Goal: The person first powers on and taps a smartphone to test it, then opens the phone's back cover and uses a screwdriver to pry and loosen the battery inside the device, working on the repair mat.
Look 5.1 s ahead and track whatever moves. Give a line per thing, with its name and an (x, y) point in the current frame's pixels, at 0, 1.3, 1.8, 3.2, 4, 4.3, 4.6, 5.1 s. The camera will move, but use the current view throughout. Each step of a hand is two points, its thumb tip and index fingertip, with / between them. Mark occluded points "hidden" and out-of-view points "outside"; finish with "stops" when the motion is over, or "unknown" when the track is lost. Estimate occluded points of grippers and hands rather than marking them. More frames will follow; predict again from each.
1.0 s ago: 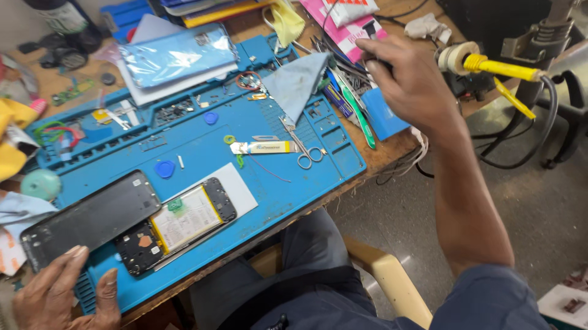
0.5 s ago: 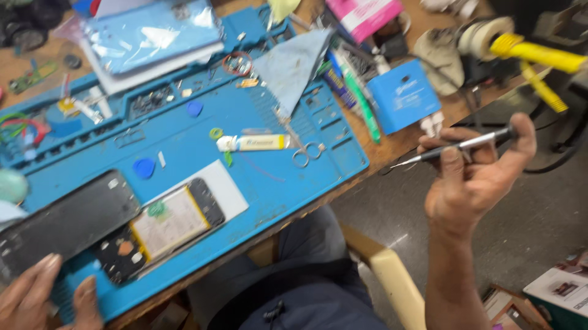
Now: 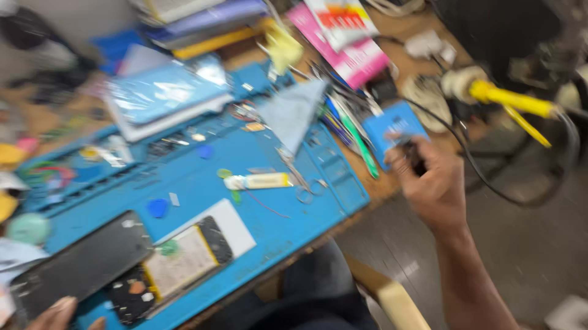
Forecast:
black and silver precision screwdriver: (412, 156) (267, 82) (268, 96) (185, 201) (246, 225) stops
left hand: (101, 316)/(80, 298) (108, 322)/(86, 303) (109, 324)/(86, 305) (124, 311)/(104, 289) (197, 316)/(187, 296) (203, 315)/(194, 294) (202, 314)/(193, 295) (210, 310)/(205, 283)
right hand: (388, 151)/(394, 130) (255, 73)/(251, 93) (264, 84)/(253, 100) (173, 218)/(195, 154) (231, 238)/(254, 182) (236, 234)/(261, 181) stops

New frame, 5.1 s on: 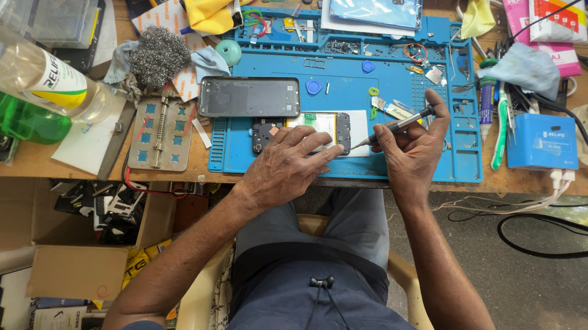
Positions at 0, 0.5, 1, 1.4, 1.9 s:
right hand: (377, 128)/(428, 93) (375, 126)/(425, 92) (381, 129)/(435, 97) (377, 131)/(431, 101) (371, 140)/(421, 113)

